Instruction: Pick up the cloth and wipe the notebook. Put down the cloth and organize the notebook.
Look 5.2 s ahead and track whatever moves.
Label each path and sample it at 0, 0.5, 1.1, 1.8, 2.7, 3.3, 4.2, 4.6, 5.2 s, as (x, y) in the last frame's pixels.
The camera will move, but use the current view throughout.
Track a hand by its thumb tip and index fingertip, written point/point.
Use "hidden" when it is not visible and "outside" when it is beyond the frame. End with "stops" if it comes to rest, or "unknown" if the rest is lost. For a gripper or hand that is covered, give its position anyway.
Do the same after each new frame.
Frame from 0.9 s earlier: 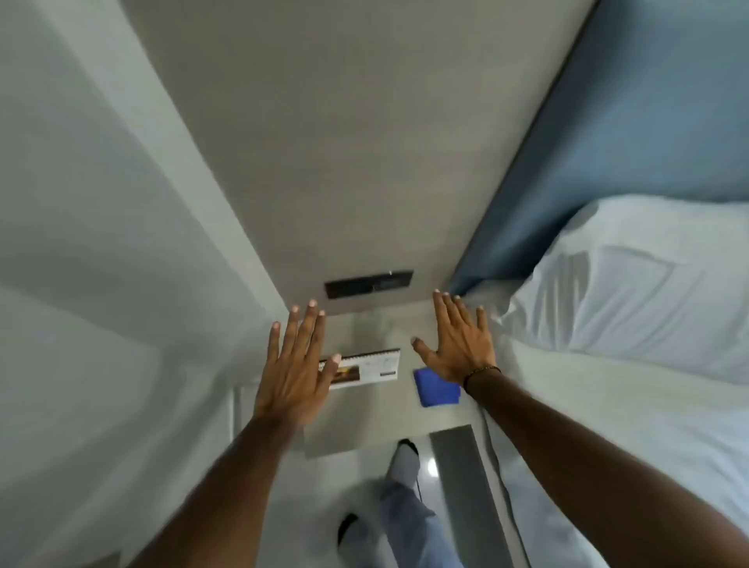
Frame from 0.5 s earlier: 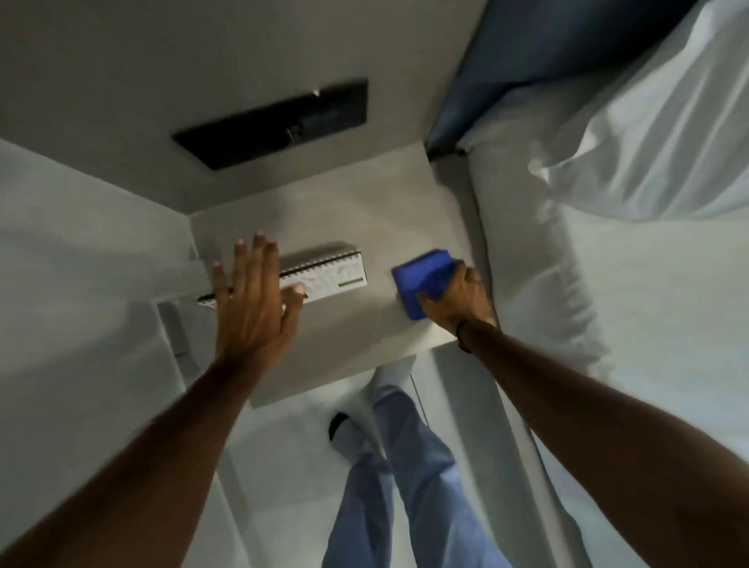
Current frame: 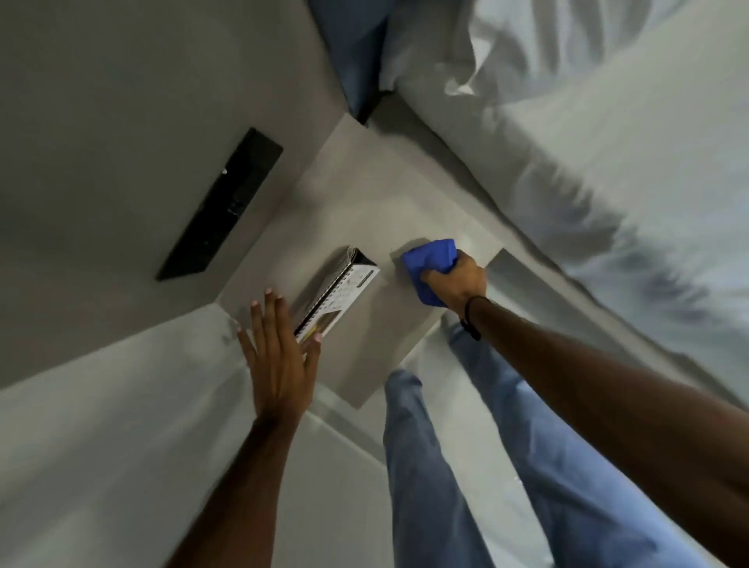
blue folded cloth: (429, 269) (355, 312) (356, 295) (355, 295) (369, 274) (374, 279) (417, 237) (431, 225) (431, 225)
white spiral-bound notebook: (335, 297) (324, 298) (320, 300) (322, 301) (321, 303) (324, 304) (325, 308) (324, 309) (366, 351)
left hand: (315, 331)/(278, 299) (316, 327)/(294, 274) (314, 327)/(298, 275) (315, 330)/(297, 276) (312, 333)/(296, 275) (315, 331)/(297, 274) (275, 325)/(238, 313) (263, 342)/(261, 348) (321, 391)/(315, 392)
right hand: (424, 270)/(438, 264) (345, 305)/(359, 310) (340, 298)/(358, 300) (340, 301)/(358, 300) (355, 281)/(376, 287) (359, 294)/(376, 292) (424, 255)/(423, 235) (344, 247)/(363, 259) (368, 303)/(396, 296)

